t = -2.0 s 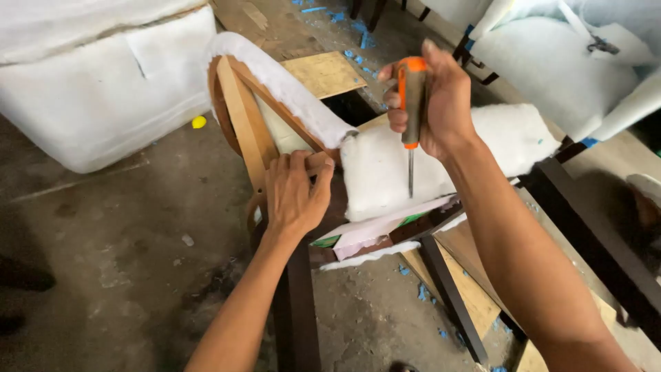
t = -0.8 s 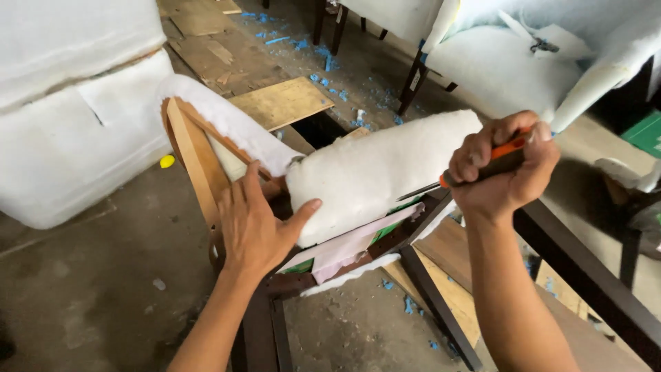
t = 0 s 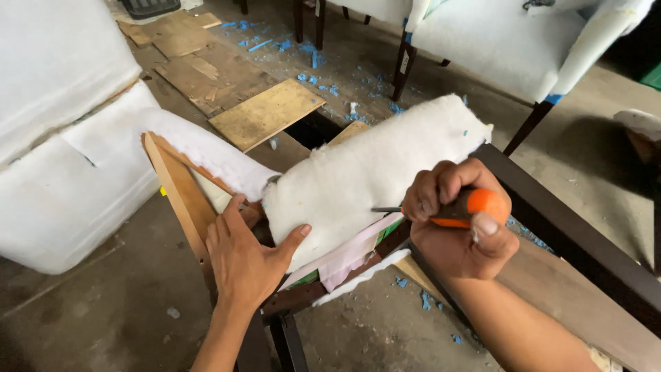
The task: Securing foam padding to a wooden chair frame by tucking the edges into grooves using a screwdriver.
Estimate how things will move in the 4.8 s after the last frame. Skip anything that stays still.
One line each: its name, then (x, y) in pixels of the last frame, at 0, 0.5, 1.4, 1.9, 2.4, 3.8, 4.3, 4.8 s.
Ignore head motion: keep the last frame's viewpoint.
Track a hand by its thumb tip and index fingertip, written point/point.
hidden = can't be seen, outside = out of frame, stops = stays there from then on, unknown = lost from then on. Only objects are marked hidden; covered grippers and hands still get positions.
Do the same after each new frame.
orange and grey screwdriver: (444, 210) (363, 154) (428, 273) (402, 159) (414, 156) (339, 147) (408, 140) (496, 131)
wooden chair frame with white foam padding: (336, 222) (330, 219) (332, 216) (340, 234) (343, 222) (343, 223) (380, 169) (277, 185)
left hand: (305, 229)/(240, 195) (298, 224)/(245, 197) (291, 219)/(252, 198) (287, 221)/(244, 207) (289, 220)/(248, 209) (281, 222)/(252, 214) (336, 142)/(340, 152) (248, 228)/(246, 222)
right hand: (475, 221)/(450, 201) (347, 100)/(350, 141) (446, 321)/(421, 286) (406, 123)/(394, 146) (429, 114)/(409, 132) (294, 105)/(322, 109) unknown

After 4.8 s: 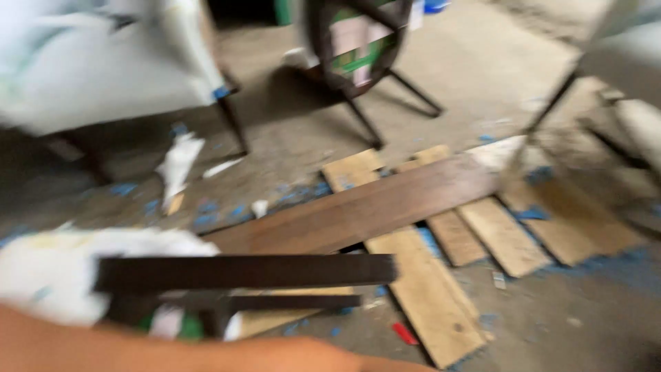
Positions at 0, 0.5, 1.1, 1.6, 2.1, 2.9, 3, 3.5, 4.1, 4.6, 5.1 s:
orange and grey screwdriver: (147, 204) (222, 148) (202, 160) (97, 228) (91, 224) (46, 252) (20, 263) (2, 297) (106, 225) (165, 176) (111, 204)
wooden chair frame with white foam padding: (114, 289) (135, 302) (142, 304) (111, 311) (123, 319) (120, 323) (113, 323) (111, 323) (101, 341) (85, 334) (130, 301)
left hand: (97, 359)/(95, 351) (131, 330)/(105, 331) (95, 335)/(117, 324) (170, 354)/(96, 308) (157, 362)/outside (127, 326)/(68, 308) (129, 327)/(67, 313) (113, 355)/(57, 344) outside outside (133, 305)/(150, 282)
right hand: outside (219, 78)/(193, 103) (190, 85)/(164, 122) (90, 147)/(55, 174) (61, 150)/(61, 156) outside/(5, 195) outside outside (55, 158)/(80, 170) (161, 91)/(156, 106) (88, 138)/(101, 122)

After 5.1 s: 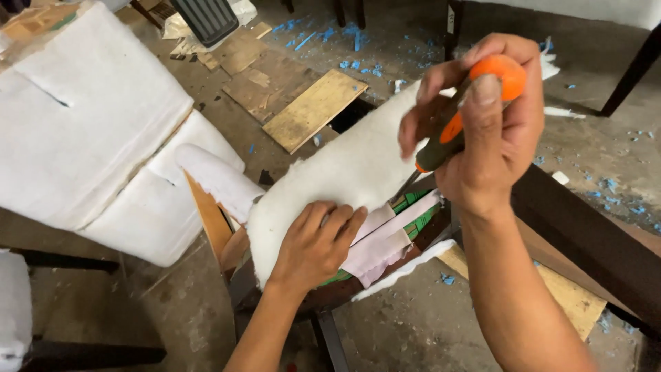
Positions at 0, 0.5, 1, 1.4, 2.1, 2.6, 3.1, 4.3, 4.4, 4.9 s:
orange and grey screwdriver: (444, 145) (412, 164) (409, 182) (364, 160) (322, 164) (280, 183) (383, 100) (470, 168) (452, 137) (385, 114)
wooden chair frame with white foam padding: (346, 217) (323, 218) (322, 215) (321, 221) (319, 231) (310, 233) (309, 231) (336, 223) (334, 230) (328, 238)
left hand: (348, 221)/(363, 210) (354, 213)/(351, 218) (363, 225)/(295, 164) (356, 223)/(303, 185) (345, 227)/(297, 185) (343, 230)/(292, 188) (345, 230)/(292, 186) (379, 178)/(335, 177) (378, 176)/(337, 180) (358, 173)/(331, 178)
right hand: (485, 80)/(473, 65) (441, 126)/(433, 120) (455, 166)/(450, 148) (347, 139)/(365, 107) (336, 119)/(317, 128) (269, 173)/(272, 149) (386, 23)/(366, 41) (529, 145)/(507, 151) (507, 63)/(482, 85) (360, 34)/(361, 74)

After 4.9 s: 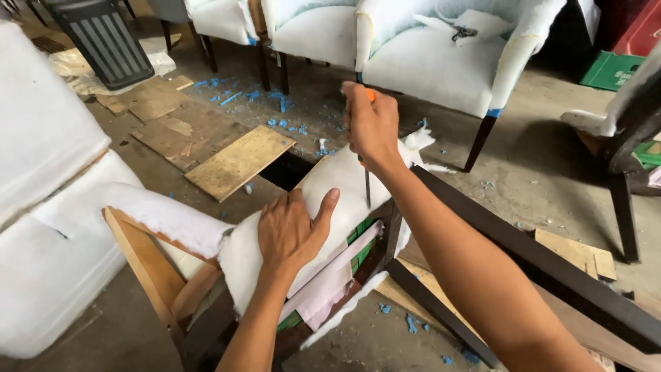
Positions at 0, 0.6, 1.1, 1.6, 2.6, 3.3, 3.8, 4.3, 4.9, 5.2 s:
orange and grey screwdriver: (365, 145) (407, 165) (385, 156) (351, 168) (507, 176) (469, 153) (435, 152) (413, 154) (405, 155) (379, 149)
wooden chair frame with white foam padding: (305, 258) (305, 251) (304, 253) (300, 254) (363, 230) (358, 232) (333, 231) (319, 237) (310, 238) (309, 237)
left hand: (336, 194)/(301, 205) (331, 191)/(296, 199) (334, 191)/(298, 203) (327, 194)/(294, 195) (379, 200)/(377, 206) (375, 216)/(377, 213) (372, 215)/(369, 219) (367, 212)/(360, 227) (363, 212)/(357, 233) (364, 216)/(354, 240)
right hand: (348, 88)/(349, 115) (436, 122)/(419, 138) (384, 113)/(379, 135) (326, 112)/(326, 136) (537, 139)/(497, 143) (511, 128)/(496, 111) (459, 122)/(459, 113) (422, 122)/(435, 113) (421, 118)/(430, 115) (386, 106)/(379, 89)

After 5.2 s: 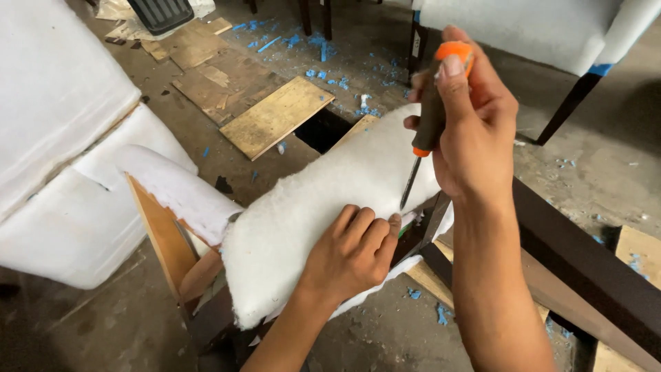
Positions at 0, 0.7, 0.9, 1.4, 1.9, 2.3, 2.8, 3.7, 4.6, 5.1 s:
orange and grey screwdriver: (429, 126) (401, 122) (329, 155) (391, 211) (526, 184) (365, 231) (351, 256) (555, 206) (452, 60) (407, 269)
wooden chair frame with white foam padding: (320, 238) (307, 251) (308, 267) (267, 285) (296, 283) (301, 283) (282, 281) (323, 236) (341, 214) (330, 223)
left hand: (396, 216)/(380, 244) (385, 244)/(382, 225) (383, 255)/(377, 226) (280, 289)/(289, 274) (277, 322)/(277, 338) (236, 321)/(240, 334) (227, 365)/(228, 370) (325, 242)/(329, 242) (266, 206)/(267, 197) (275, 198)/(267, 179)
right hand: (449, 60)/(442, 31) (412, 45)/(393, 95) (271, 149)/(301, 163) (355, 231)/(345, 224) (488, 209)/(463, 183) (362, 248)/(361, 244) (351, 255)/(352, 256) (597, 139)/(554, 145) (506, 45)/(450, 72) (399, 281)/(393, 277)

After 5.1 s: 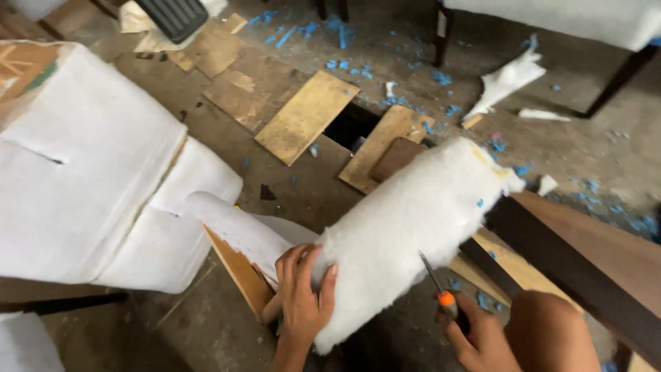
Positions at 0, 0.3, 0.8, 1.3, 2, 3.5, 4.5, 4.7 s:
orange and grey screwdriver: (447, 302) (437, 345) (535, 333) (524, 287) (525, 286) (485, 183) (481, 222) (488, 224)
wooden chair frame with white foam padding: (377, 269) (381, 265) (381, 265) (387, 255) (383, 258) (379, 264) (385, 261) (383, 258)
left hand: (333, 267)/(323, 248) (422, 339)/(421, 300) (404, 201)/(364, 166) (439, 247)/(388, 196) (421, 211)/(372, 217) (404, 209)/(377, 218) (395, 203)/(374, 205) (393, 202)/(374, 203)
right hand: (441, 314)/(435, 306) (446, 353)/(431, 334) (541, 360)/(540, 315) (531, 308)/(533, 273) (525, 308)/(529, 276) (481, 188)/(483, 177) (474, 201)/(505, 190) (506, 209)/(545, 211)

